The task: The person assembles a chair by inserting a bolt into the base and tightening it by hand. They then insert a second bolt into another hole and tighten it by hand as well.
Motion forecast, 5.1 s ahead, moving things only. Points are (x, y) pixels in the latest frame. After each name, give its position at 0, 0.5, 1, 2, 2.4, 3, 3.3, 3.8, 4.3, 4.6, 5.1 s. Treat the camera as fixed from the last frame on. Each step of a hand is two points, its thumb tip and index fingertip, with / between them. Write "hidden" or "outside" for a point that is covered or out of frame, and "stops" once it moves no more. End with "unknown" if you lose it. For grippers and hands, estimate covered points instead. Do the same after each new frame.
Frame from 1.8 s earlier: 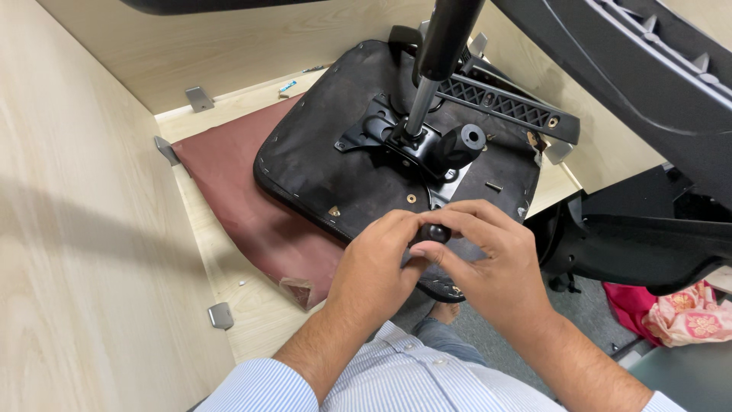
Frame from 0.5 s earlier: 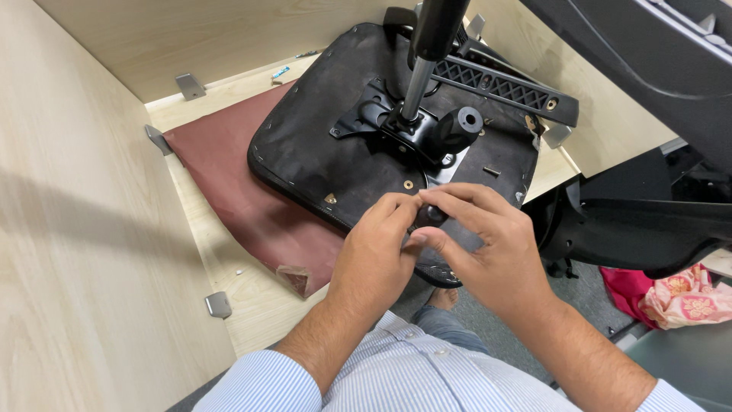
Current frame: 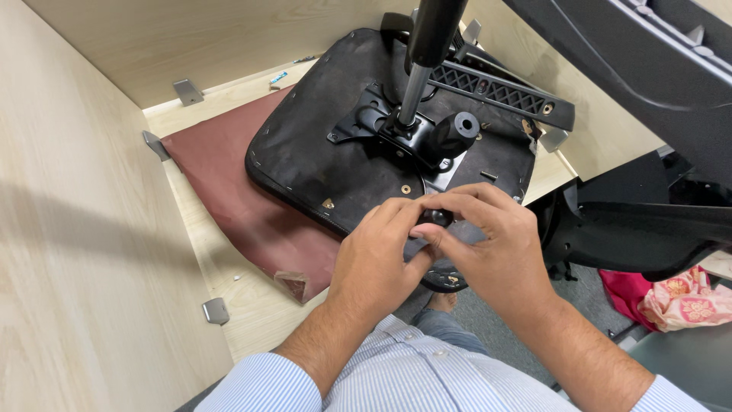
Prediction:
black-handled screwdriver: (436, 219) (431, 214) (424, 220) (430, 226) (431, 221) (427, 215) (431, 216) (429, 219) (420, 214) stops
left hand: (438, 252)/(427, 210) (434, 248)/(423, 190) (427, 233)/(422, 213) (420, 248)/(419, 216) (437, 253)/(423, 208) (432, 249)/(421, 195) (426, 240)/(422, 199) (424, 248)/(429, 205) (430, 240)/(418, 193) (417, 236)/(424, 188) (422, 236)/(422, 192)
right hand: (421, 231)/(427, 199) (427, 227)/(430, 195) (427, 226)/(419, 199) (416, 241)/(421, 210) (420, 237)/(425, 206) (420, 231)/(434, 199) (422, 235)/(426, 184) (414, 234)/(429, 207) (420, 227)/(420, 192) (419, 228)/(425, 191) (425, 217)/(424, 188)

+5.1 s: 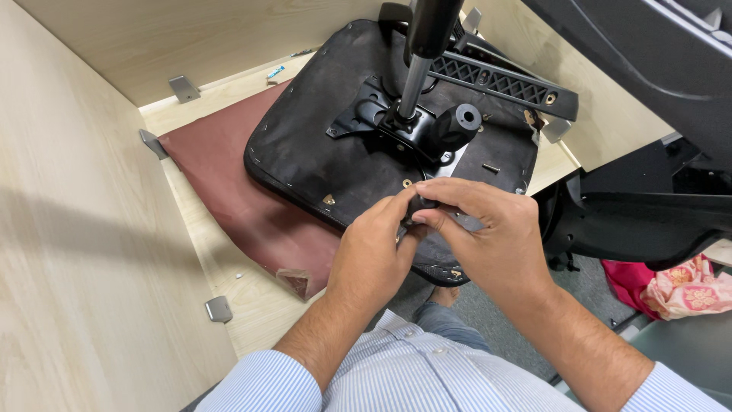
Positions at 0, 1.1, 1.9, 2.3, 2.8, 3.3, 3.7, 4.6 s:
black-handled screwdriver: (419, 207) (428, 212) (432, 213) (428, 209) (443, 209) (455, 198) (513, 180) (532, 181)
black star-shaped chair base with casters: (643, 55) (643, 55) (643, 55) (643, 55) (643, 55) (643, 55) (643, 55) (313, 130)
left hand: (420, 232)/(420, 188) (412, 237)/(421, 197) (408, 243)/(424, 197) (431, 230)/(428, 192) (423, 231)/(438, 186) (458, 225)/(450, 176) (542, 197)/(447, 119) (361, 131)/(318, 79)
right hand: (423, 213)/(421, 184) (420, 230)/(426, 193) (422, 229)/(429, 191) (431, 220)/(433, 184) (426, 220)/(444, 194) (451, 207)/(460, 175) (510, 192)/(508, 156) (541, 176)/(529, 152)

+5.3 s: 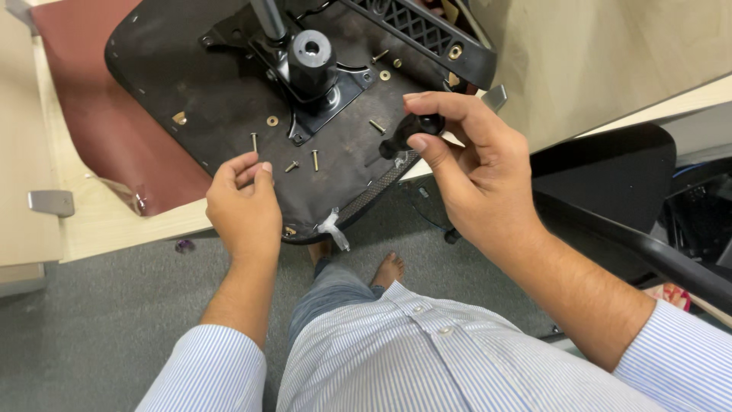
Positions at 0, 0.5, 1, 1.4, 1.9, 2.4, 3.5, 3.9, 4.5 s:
black-handled screwdriver: (403, 136) (402, 138) (411, 154) (396, 196) (380, 189) (365, 185) (379, 121) (354, 107) (338, 100)
metal bolt: (254, 142) (263, 152) (274, 148) hidden hidden hidden (317, 147) stops
left hand: (262, 163)/(251, 154) (274, 157)/(256, 144) (282, 147)/(277, 145) (286, 145)/(283, 143) (291, 152)/(294, 148) (296, 153)/(300, 148) (317, 149)/(317, 144) (317, 153)/(319, 143) (324, 162)/(322, 142)
right hand: (415, 141)/(416, 107) (410, 142)/(410, 111) (418, 97)/(398, 89) (376, 154)/(359, 147) (353, 136)/(345, 148) (340, 140)/(319, 148) (375, 119)/(378, 89) (346, 107)/(352, 77) (327, 106)/(331, 74)

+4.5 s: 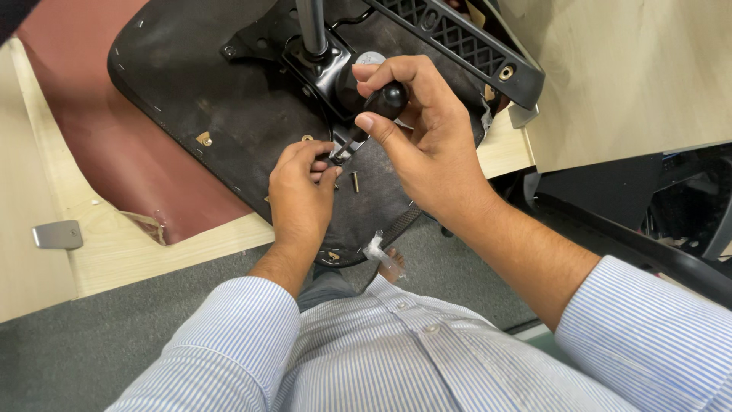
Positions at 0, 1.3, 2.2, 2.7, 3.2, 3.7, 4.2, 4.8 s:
black-handled screwdriver: (375, 114) (370, 123) (377, 113) (371, 105) (375, 157) (389, 134) (393, 142) (382, 136)
left hand: (337, 170)/(335, 149) (332, 175)/(328, 144) (330, 174)/(334, 153) (384, 173)/(347, 126) (389, 161)/(375, 132) (386, 150)/(380, 108) (384, 164)/(377, 112) (377, 159)/(369, 121)
right hand: (362, 120)/(370, 87) (370, 135)/(356, 75) (371, 123)/(363, 70) (374, 129)/(370, 77) (398, 159)/(370, 116) (420, 154)/(399, 95) (395, 165)/(397, 113) (380, 160)/(377, 101)

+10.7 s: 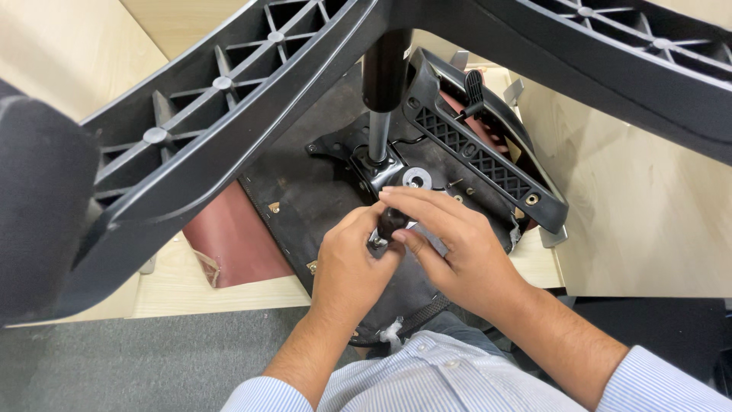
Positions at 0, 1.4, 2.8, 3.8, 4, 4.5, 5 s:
black-handled screwdriver: (390, 222) (406, 221) (399, 223) (399, 222) (408, 218) stops
left hand: (400, 240)/(395, 210) (412, 241)/(405, 207) (407, 235)/(403, 190) (400, 239)/(390, 184) (408, 246)/(402, 191) (406, 247)/(402, 188) (409, 238)/(398, 199)
right hand: (398, 238)/(387, 195) (398, 236)/(403, 204) (401, 230)/(394, 204) (399, 231)/(393, 202) (398, 234)/(407, 201) stops

